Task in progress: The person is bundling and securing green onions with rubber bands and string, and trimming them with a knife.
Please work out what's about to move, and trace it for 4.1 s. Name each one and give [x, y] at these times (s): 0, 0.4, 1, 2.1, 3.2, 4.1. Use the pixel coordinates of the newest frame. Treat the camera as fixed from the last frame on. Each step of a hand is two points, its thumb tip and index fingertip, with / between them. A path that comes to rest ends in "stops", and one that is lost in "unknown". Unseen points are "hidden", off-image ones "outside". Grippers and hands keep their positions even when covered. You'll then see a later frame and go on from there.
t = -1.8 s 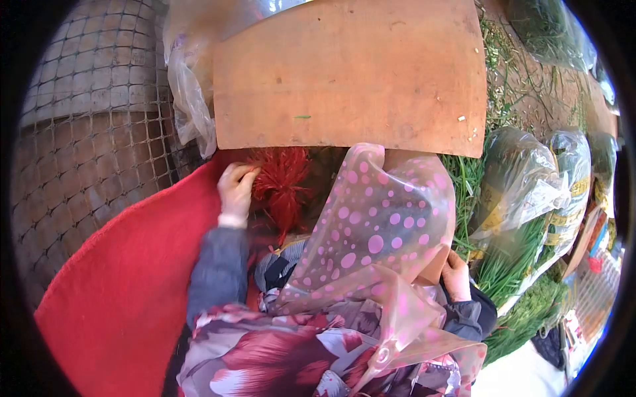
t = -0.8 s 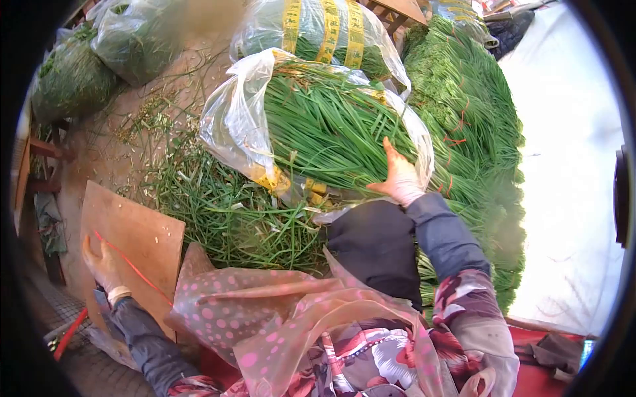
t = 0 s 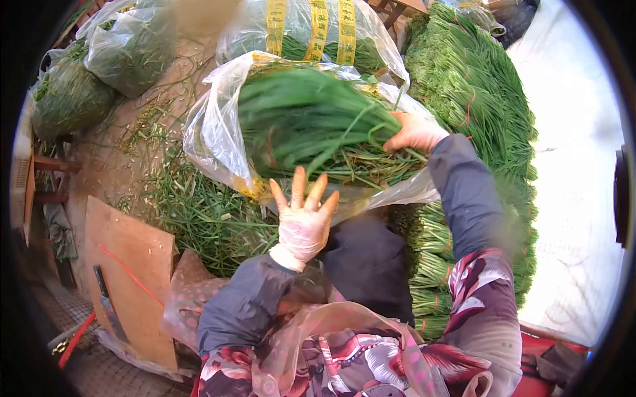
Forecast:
large bunch of green onions: [313, 114] [335, 97] [295, 145] [247, 229] [183, 236] [258, 356]
left hand: [327, 208]/[337, 191] [346, 175]/[355, 172] [307, 177]/[321, 172] [212, 306]/[255, 265] [236, 285]/[216, 265] [231, 345]/[267, 341]
right hand: [390, 146]/[376, 122] [386, 138]/[375, 132] [387, 177]/[389, 173] [365, 147]/[359, 156] [251, 330]/[213, 287] [276, 373]/[258, 372]

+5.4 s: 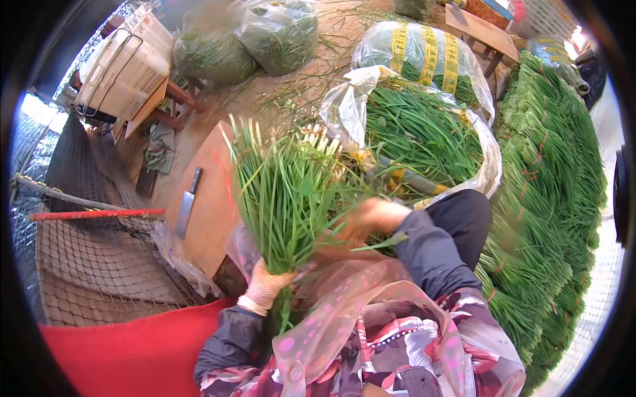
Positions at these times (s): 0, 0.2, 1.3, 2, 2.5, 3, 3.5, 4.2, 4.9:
large bunch of green onions: [283, 200] [282, 194] [294, 226] [287, 224] [288, 234] [290, 246] [297, 261] [290, 271] [288, 270]
small handful of green onion leaves: hidden hidden hidden hidden [342, 225] [378, 145] [344, 190] [323, 211] [321, 184]
left hand: [291, 271]/[287, 250] [263, 257]/[256, 232] [261, 298]/[268, 272] [258, 288]/[252, 261] [257, 293]/[251, 266] [251, 295]/[247, 268] [247, 298]/[253, 277] [242, 296]/[251, 275] [242, 294]/[252, 273]
right hand: [356, 206]/[347, 210] [359, 166]/[324, 171] [327, 203]/[322, 185] [307, 208]/[303, 203] [316, 205]/[313, 199] [358, 173]/[352, 172] [343, 214]/[340, 213] [335, 231]/[333, 226] [322, 216]/[317, 210]

